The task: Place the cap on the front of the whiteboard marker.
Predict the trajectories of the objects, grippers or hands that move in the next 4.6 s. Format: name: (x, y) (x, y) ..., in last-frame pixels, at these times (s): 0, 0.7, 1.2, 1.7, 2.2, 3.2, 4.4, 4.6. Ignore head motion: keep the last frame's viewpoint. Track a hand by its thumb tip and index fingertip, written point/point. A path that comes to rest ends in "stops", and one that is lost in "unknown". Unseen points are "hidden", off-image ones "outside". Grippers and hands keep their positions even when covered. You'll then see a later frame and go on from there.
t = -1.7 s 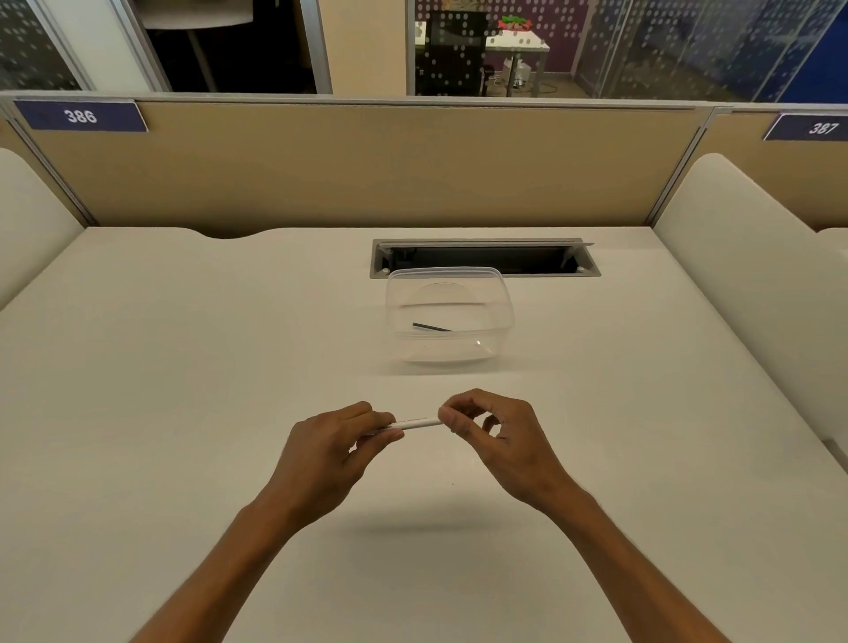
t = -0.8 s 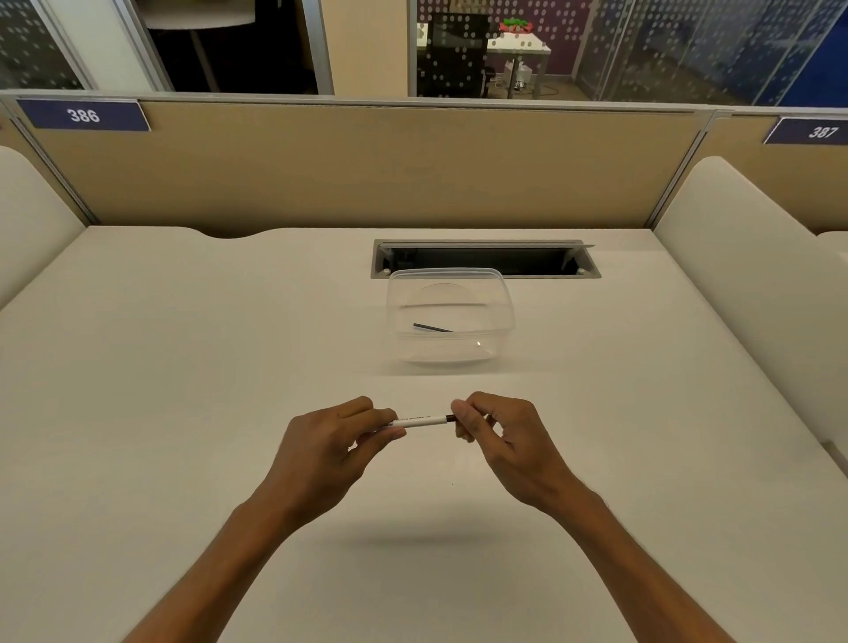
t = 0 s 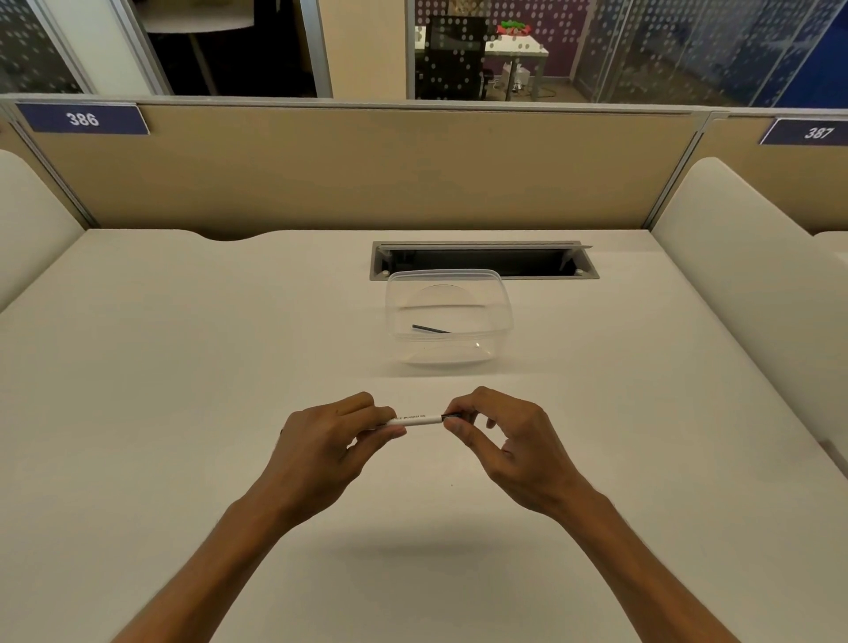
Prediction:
right hand: (449, 417)/(448, 419) (447, 421)/(447, 422) (446, 419)/(448, 440) (449, 411)/(451, 420) (446, 408)/(451, 439) (445, 406)/(474, 455) (450, 407)/(449, 437) (452, 414)/(450, 421)

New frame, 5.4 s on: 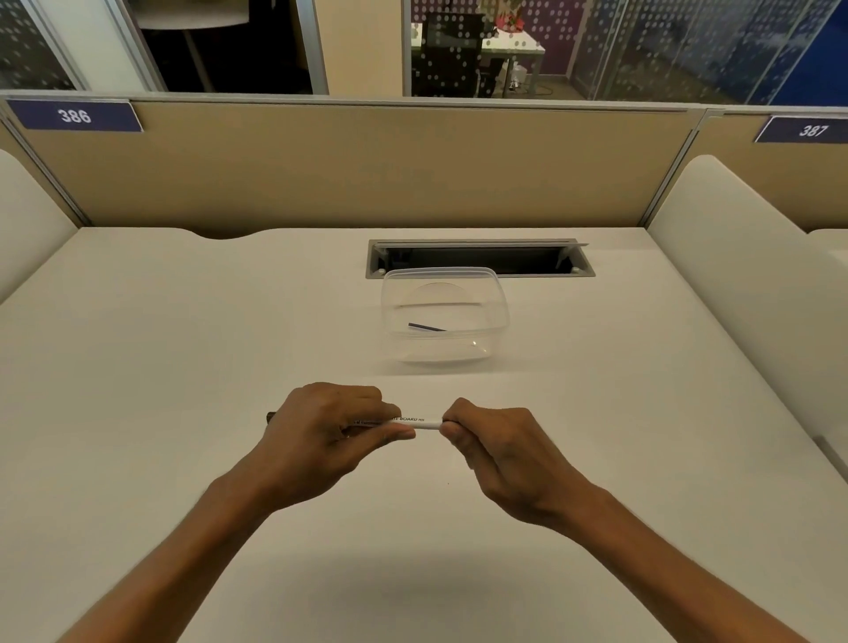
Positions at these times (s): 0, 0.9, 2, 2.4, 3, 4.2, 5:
white whiteboard marker with black cap: (364, 423) (363, 412) (351, 402) (352, 401) (353, 411) (346, 395) (346, 390)
left hand: (411, 427)/(402, 435) (407, 417)/(400, 420) (394, 409)/(381, 400) (393, 408)/(381, 412) (398, 421)/(385, 424) (394, 405)/(374, 398) (395, 403)/(377, 389)
right hand: (447, 417)/(455, 437) (449, 410)/(455, 422) (442, 389)/(462, 435) (434, 406)/(437, 411) (439, 396)/(463, 442) (443, 377)/(447, 426) (443, 378)/(466, 428)

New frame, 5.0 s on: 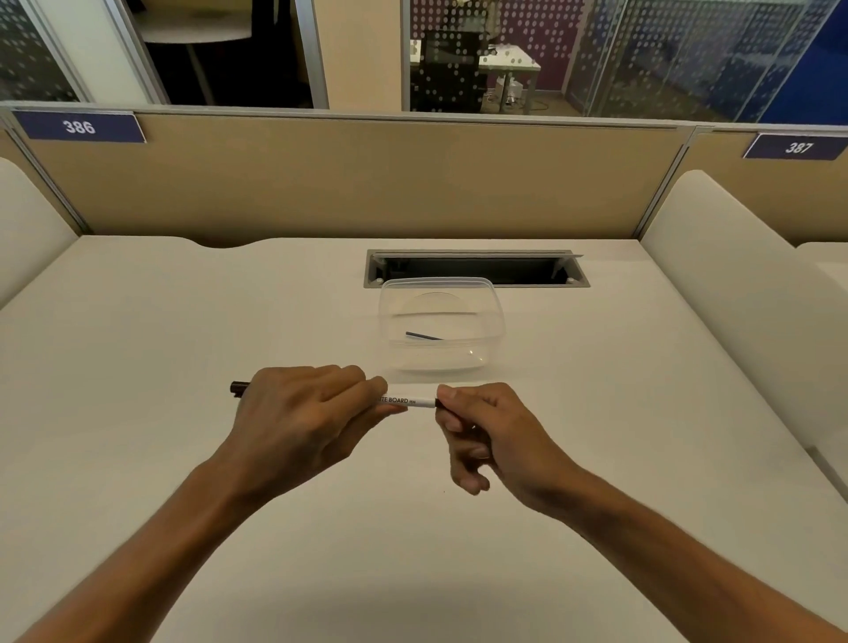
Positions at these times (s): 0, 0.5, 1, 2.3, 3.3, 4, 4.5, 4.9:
white whiteboard marker with black cap: (344, 396) (350, 402) (351, 395) (356, 411) (354, 398) (349, 396) stops
left hand: (392, 409)/(375, 396) (392, 414)/(390, 412) (399, 413)/(384, 405) (402, 421)/(394, 433) (404, 410)/(394, 410) (399, 411)/(381, 398) stops
right hand: (440, 385)/(462, 434) (439, 413)/(441, 413) (444, 389)/(451, 442) (446, 401)/(455, 414) (446, 390)/(456, 412) (447, 379)/(464, 430) (449, 383)/(467, 427) (440, 398)/(451, 427)

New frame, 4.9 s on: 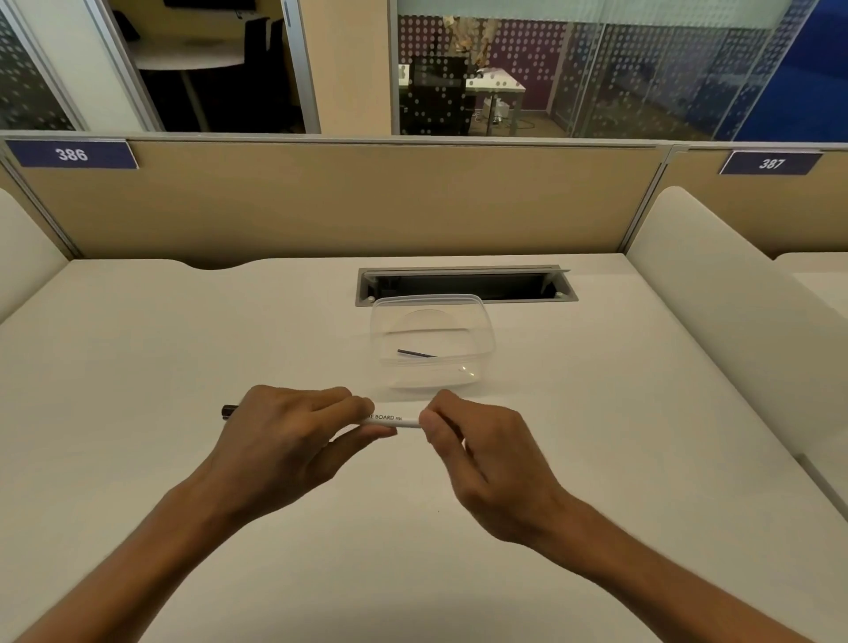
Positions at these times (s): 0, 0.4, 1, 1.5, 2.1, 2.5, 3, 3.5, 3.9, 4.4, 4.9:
white whiteboard marker with black cap: (334, 418) (333, 426) (336, 429) (334, 419) (334, 423) (342, 417) (345, 424) (384, 423) (404, 436) (417, 443) (450, 445)
left hand: (384, 432)/(366, 422) (380, 438)/(361, 427) (382, 443)/(373, 437) (384, 435)/(364, 423) (382, 427)/(352, 419) (386, 428)/(368, 417) (388, 428)/(366, 424) (363, 422)/(371, 423) (380, 427)/(385, 441) (375, 444)/(365, 393) (356, 480)/(336, 438)
right hand: (427, 418)/(440, 446) (429, 417)/(454, 461) (423, 432)/(432, 449) (428, 409)/(452, 458) (437, 418)/(452, 467) (436, 423)/(441, 439) (424, 433)/(431, 451) (447, 431)/(448, 432) (435, 444)/(438, 440) (433, 455)/(438, 458) (454, 450)/(457, 457)

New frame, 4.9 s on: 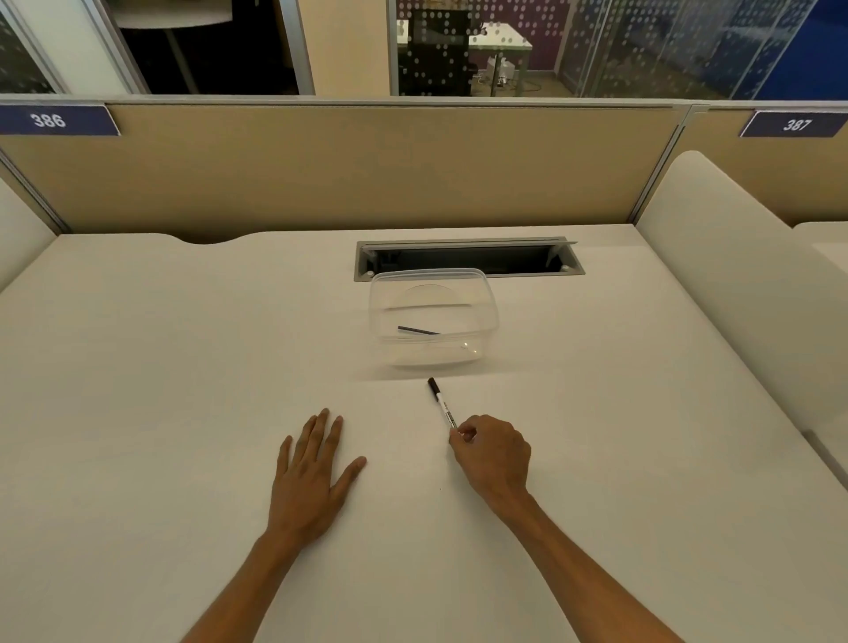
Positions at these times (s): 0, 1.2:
right hand: (456, 428)/(459, 435) (434, 417)/(447, 425)

